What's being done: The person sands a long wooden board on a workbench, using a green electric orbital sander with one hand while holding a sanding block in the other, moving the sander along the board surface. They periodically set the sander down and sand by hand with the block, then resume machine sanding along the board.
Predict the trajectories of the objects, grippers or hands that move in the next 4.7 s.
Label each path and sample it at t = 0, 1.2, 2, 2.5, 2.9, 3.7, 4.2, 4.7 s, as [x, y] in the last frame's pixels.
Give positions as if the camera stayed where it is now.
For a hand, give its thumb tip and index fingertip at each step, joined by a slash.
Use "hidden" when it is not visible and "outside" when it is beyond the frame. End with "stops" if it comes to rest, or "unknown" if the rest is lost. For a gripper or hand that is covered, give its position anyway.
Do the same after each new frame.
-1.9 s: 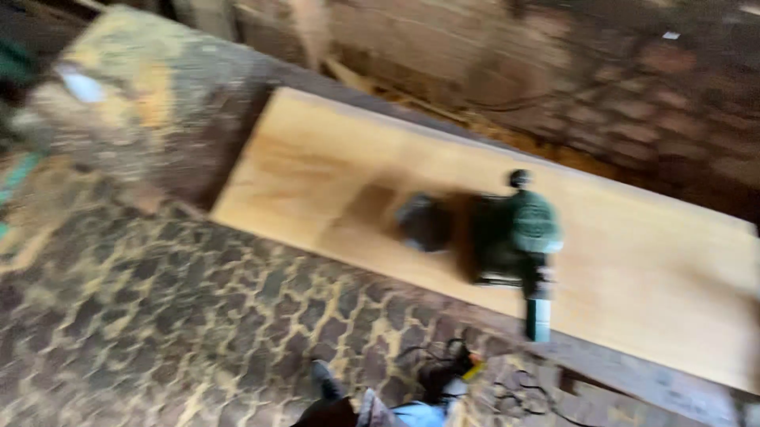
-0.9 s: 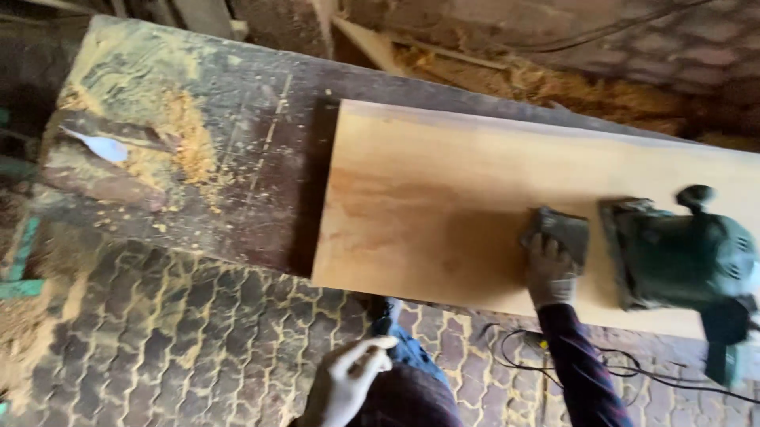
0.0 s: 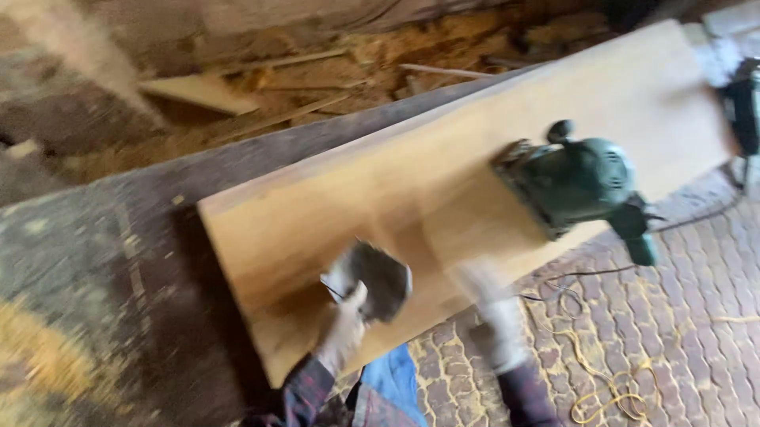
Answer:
green electric orbital sander: [576, 184] [557, 192] [430, 215] [326, 242] [251, 276] [274, 348] [280, 333] [250, 366]
folded gray-green sandpaper: [372, 280] [543, 114] [394, 145] [271, 179] [181, 214] [205, 293] [224, 261] [228, 248]
left hand: [363, 282]/[370, 276] [530, 117]/[521, 112] [374, 155]/[373, 149] [238, 200]/[243, 195] [147, 236]/[160, 229] [177, 321]/[198, 322] [192, 291]/[201, 283] [199, 269]/[202, 261]
right hand: [462, 313]/[449, 278] [606, 224]/[606, 217] [488, 231]/[504, 208] [400, 244]/[410, 215] [339, 270]/[347, 243] [355, 327]/[356, 308] [363, 337]/[371, 315] outside/[317, 410]

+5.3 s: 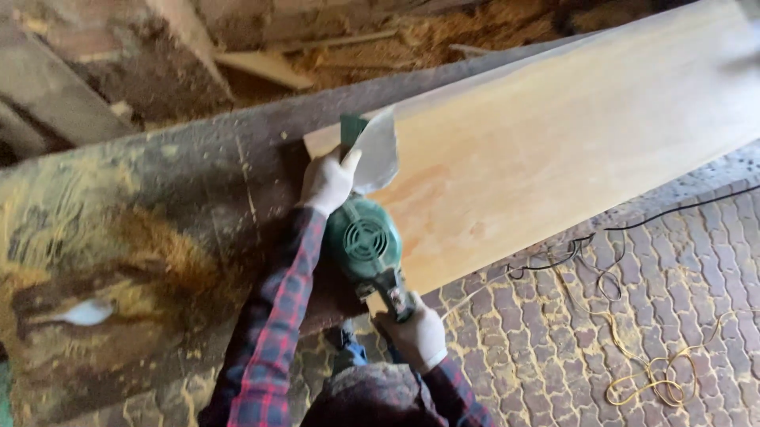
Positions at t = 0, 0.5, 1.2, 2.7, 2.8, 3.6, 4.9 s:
green electric orbital sander: [365, 243] [375, 240] [358, 170] [371, 277] [367, 261] [319, 130] [366, 250]
folded gray-green sandpaper: [373, 149] [379, 149] [366, 80] [372, 186] [369, 170] [322, 48] [359, 161]
left hand: [358, 151]/[354, 155] [363, 149]/[357, 154] [348, 83]/[341, 102] [353, 184]/[354, 188] [348, 170]/[350, 181] [302, 39]/[301, 57] [341, 163]/[338, 163]
right hand: [378, 314]/[400, 300] [391, 310]/[408, 287] [369, 238]/[389, 225] [392, 352]/[407, 321] [387, 334]/[401, 307] [337, 200]/[351, 185] [396, 324]/[412, 304]

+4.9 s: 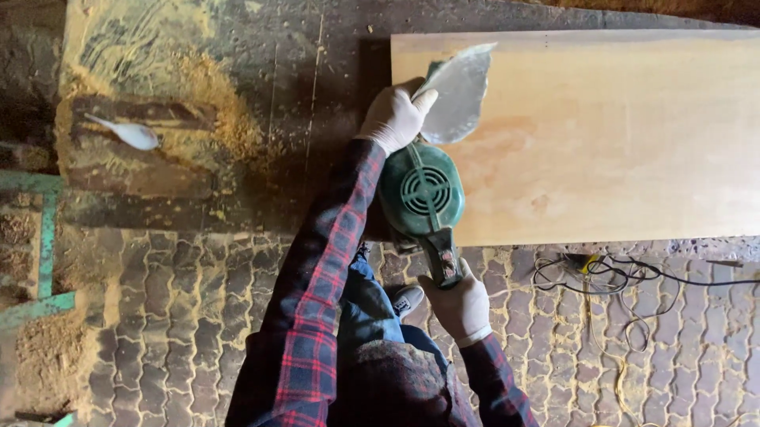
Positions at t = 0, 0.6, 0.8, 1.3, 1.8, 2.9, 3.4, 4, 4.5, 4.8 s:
green electric orbital sander: [422, 193] [415, 257] [422, 247] [504, 216] [445, 182] [567, 148] [563, 140] [455, 164] [524, 162] [523, 197]
folded gray-green sandpaper: [455, 95] [446, 169] [455, 156] [567, 132] [500, 98] [608, 54] [546, 57] [402, 99] [496, 86] [498, 123]
left hand: [435, 90]/[430, 90] [431, 166]/[426, 159] [437, 154]/[434, 152] [546, 123]/[540, 120] [488, 88]/[481, 89] [589, 57]/[560, 76] [522, 79]/[514, 85] [392, 121]/[376, 153] [475, 110]/[469, 116] [474, 145]/[471, 152]
right hand: [420, 278]/[443, 265] [418, 334]/[439, 325] [426, 325]/[444, 318] [487, 291]/[509, 284] [434, 256]/[459, 249] [591, 219]/[620, 203] [639, 150]/[644, 127] [546, 154]/[542, 136] [607, 164]/[603, 146] [599, 196]/[599, 178]

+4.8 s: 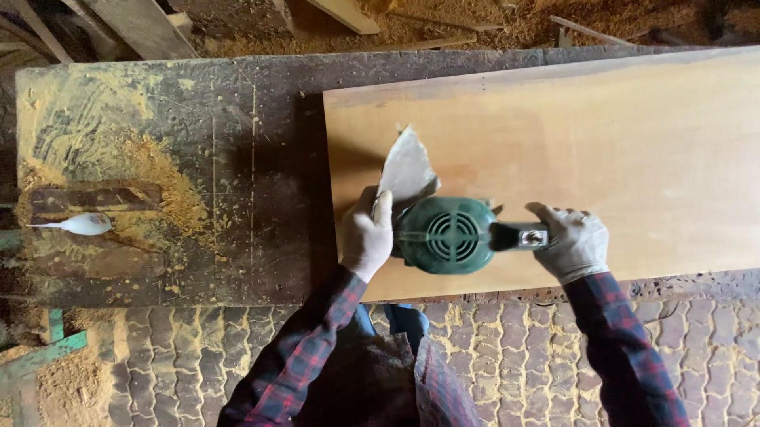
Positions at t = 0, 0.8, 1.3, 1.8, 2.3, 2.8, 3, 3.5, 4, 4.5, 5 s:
green electric orbital sander: [448, 235] [412, 265] [567, 253] [510, 271] [344, 308] [386, 287] [421, 266] [531, 241] [486, 255] [402, 205] [352, 139]
folded gray-green sandpaper: [407, 167] [362, 197] [541, 183] [488, 204] [290, 231] [329, 215] [371, 192] [485, 166] [450, 173] [418, 106] [384, 42]
left hand: [383, 194]/[387, 196] [350, 222]/[345, 226] [524, 207]/[518, 204] [463, 223]/[457, 220] [281, 260]/[276, 280] [318, 239]/[311, 256] [360, 215]/[355, 232] [480, 186]/[475, 185] [440, 187]/[434, 187] [394, 109]/[393, 107] [361, 35]/[360, 40]
right hand: [532, 224]/[530, 206] [504, 250]/[499, 235] [625, 265]/[640, 246] [584, 284]/[590, 261] [432, 313]/[434, 302] [469, 290]/[469, 282] [503, 279]/[504, 270] [574, 281]/[598, 260] [532, 302]/[554, 278] [415, 278]/[437, 263] [348, 222]/[375, 213]

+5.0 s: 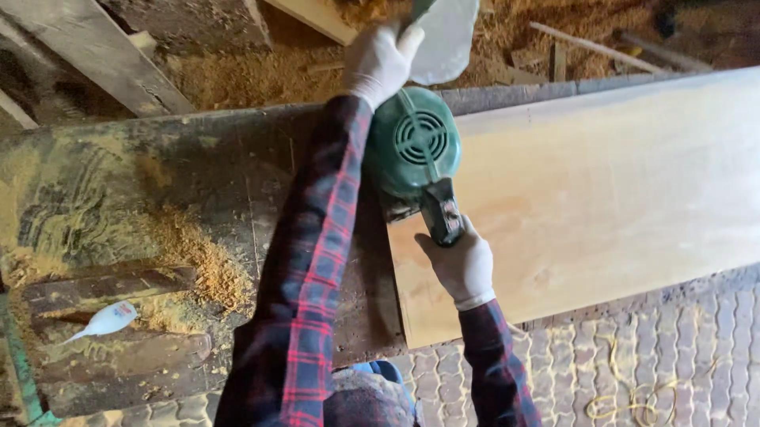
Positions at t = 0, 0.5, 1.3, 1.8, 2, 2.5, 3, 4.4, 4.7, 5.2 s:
green electric orbital sander: [413, 146] [414, 184] [444, 329] [442, 292] [435, 241] [425, 132] [438, 182] [436, 325] [438, 322] [426, 239]
folded gray-green sandpaper: [443, 38] [450, 76] [490, 247] [494, 203] [488, 144] [464, 34] [497, 80] [489, 243] [497, 246] [482, 141]
left hand: [421, 31]/[409, 36] [426, 71]/[417, 73] [467, 245]/[458, 242] [468, 202]/[458, 203] [461, 139]/[449, 142] [447, 15]/[436, 19] [470, 70]/[463, 79] [462, 247]/[461, 242] [466, 241]/[463, 235] [458, 137]/[447, 144]
right hand: [419, 237]/[444, 224] [417, 271]/[441, 261] [443, 399]/[466, 387] [438, 366]/[461, 356] [433, 320]/[456, 311] [424, 228]/[449, 219] [428, 275]/[455, 267] [428, 394]/[454, 387] [430, 389]/[455, 382] [418, 320]/[445, 315]

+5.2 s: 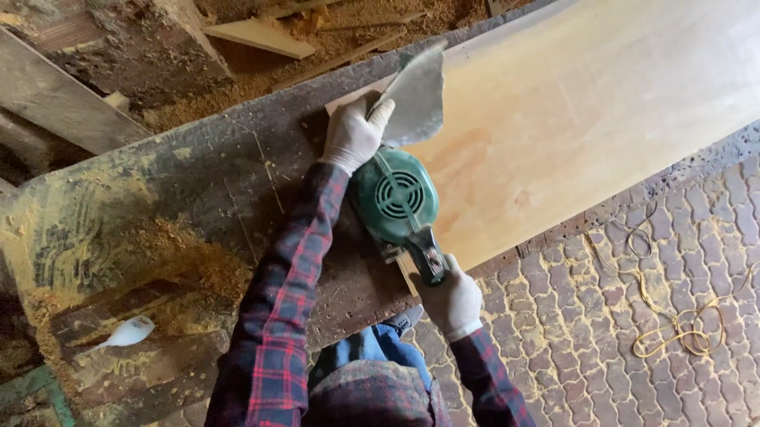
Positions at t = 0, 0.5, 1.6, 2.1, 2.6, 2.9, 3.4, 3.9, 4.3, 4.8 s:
green electric orbital sander: [395, 199] [370, 125] [461, 235] [464, 221] [407, 143] [393, 115] [453, 158] [541, 198] [516, 157] [443, 95]
folded gray-green sandpaper: [414, 97] [379, 22] [494, 149] [499, 131] [427, 41] [412, 9] [490, 64] [591, 127] [558, 83] [467, 6]
left hand: [392, 100]/[388, 111] [355, 19]/[349, 36] [471, 148]/[464, 149] [476, 129]/[468, 135] [407, 41]/[397, 62] [394, 12]/[377, 28] [468, 60]/[455, 82] [568, 120]/[560, 117] [534, 76]/[528, 79] [440, 4]/[438, 16]
right hand: [412, 276]/[435, 264] [393, 208]/[418, 194] [466, 309]/[486, 292] [468, 293]/[487, 279] [425, 218]/[447, 205] [416, 196]/[437, 183] [457, 237]/[480, 227] [543, 270]/[562, 258] [526, 233]/[544, 224] [471, 174]/[491, 162]

